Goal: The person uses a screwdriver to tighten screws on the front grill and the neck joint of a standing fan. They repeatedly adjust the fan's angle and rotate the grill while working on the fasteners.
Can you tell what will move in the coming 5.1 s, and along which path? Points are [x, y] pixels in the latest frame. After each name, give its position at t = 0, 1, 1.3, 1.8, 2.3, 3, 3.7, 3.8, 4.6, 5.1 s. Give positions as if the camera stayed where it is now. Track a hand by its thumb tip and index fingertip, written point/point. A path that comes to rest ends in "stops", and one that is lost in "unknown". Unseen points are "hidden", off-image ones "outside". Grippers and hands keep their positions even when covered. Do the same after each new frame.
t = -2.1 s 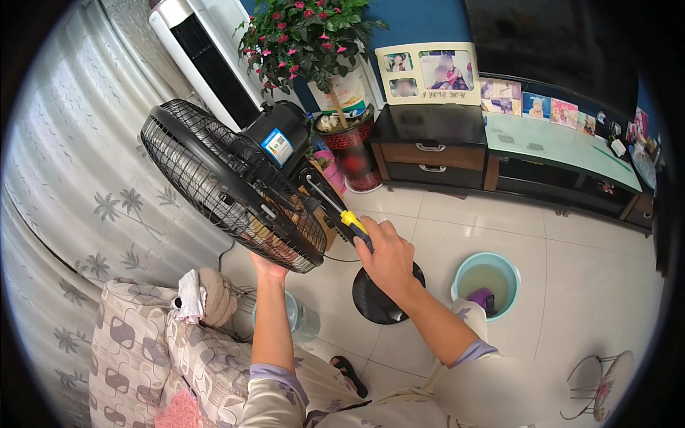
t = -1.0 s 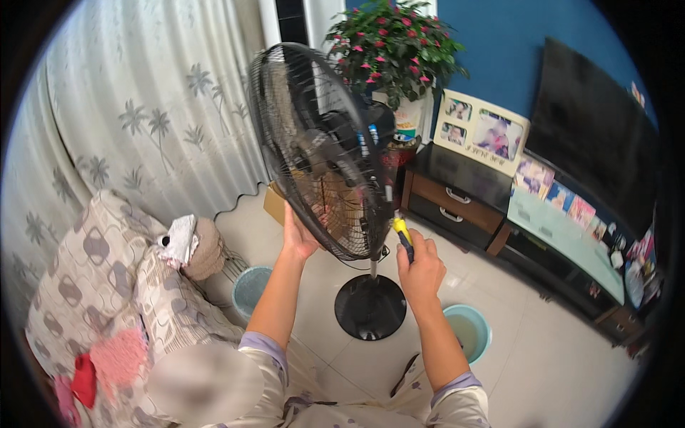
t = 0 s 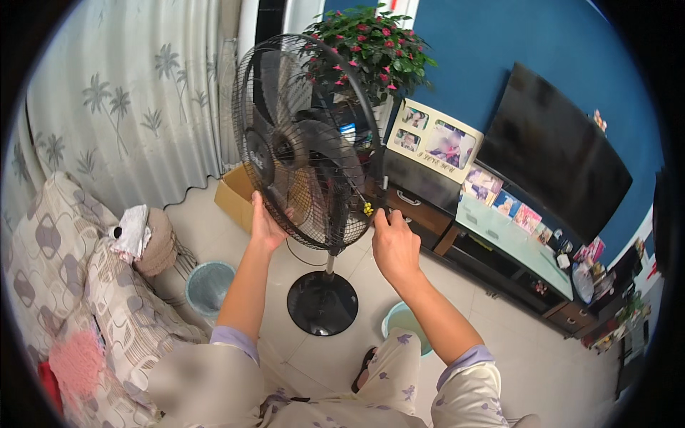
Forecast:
black standing fan: [305, 144] [278, 146] [278, 145] [275, 142] [281, 138] [298, 144] [321, 144] [321, 144] [352, 141] [361, 138]
yellow and black screwdriver: [368, 210] [363, 214] [364, 212] [360, 206] [360, 201] [370, 212] [313, 293] [304, 291] [261, 286] [255, 290]
left hand: [254, 191]/[283, 194] [259, 193]/[289, 191] [254, 198]/[286, 194] [258, 197]/[285, 192] [259, 192]/[284, 191] [261, 195]/[291, 195] [326, 298]/[336, 296] [316, 289]/[324, 291] [272, 277]/[274, 286] [266, 282]/[269, 289]
right hand: [383, 231]/[383, 214] [367, 234]/[374, 217] [369, 238]/[374, 217] [364, 232]/[365, 208] [365, 222]/[367, 205] [375, 225]/[378, 215] [328, 300]/[322, 303] [318, 297]/[314, 300] [383, 200]/[385, 196] [392, 189]/[389, 185]

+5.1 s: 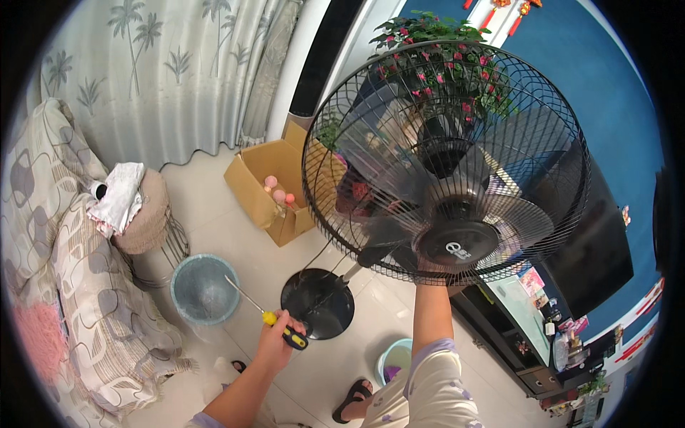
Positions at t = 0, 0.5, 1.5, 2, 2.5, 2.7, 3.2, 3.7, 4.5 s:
black standing fan: [447, 177] [441, 180] [422, 172] [434, 179] [446, 192] stops
yellow and black screwdriver: [270, 319] [277, 314] [346, 351] [361, 357] [354, 359] [352, 359] [343, 362] [340, 365] [333, 373]
left hand: [286, 312]/[287, 322] [293, 308]/[294, 318] [357, 348]/[354, 352] [336, 212]/[302, 178] [314, 238]/[286, 203] [311, 301]/[301, 279] [337, 364]/[344, 369] [333, 371]/[338, 370] [339, 380]/[341, 376]
right hand: [439, 231]/[435, 224] [415, 249]/[409, 241] [344, 378]/[342, 374] [355, 378]/[356, 378] [349, 380]/[348, 379] [347, 379]/[345, 378] [334, 386]/[331, 378] [329, 387]/[327, 376] [322, 397]/[330, 375]

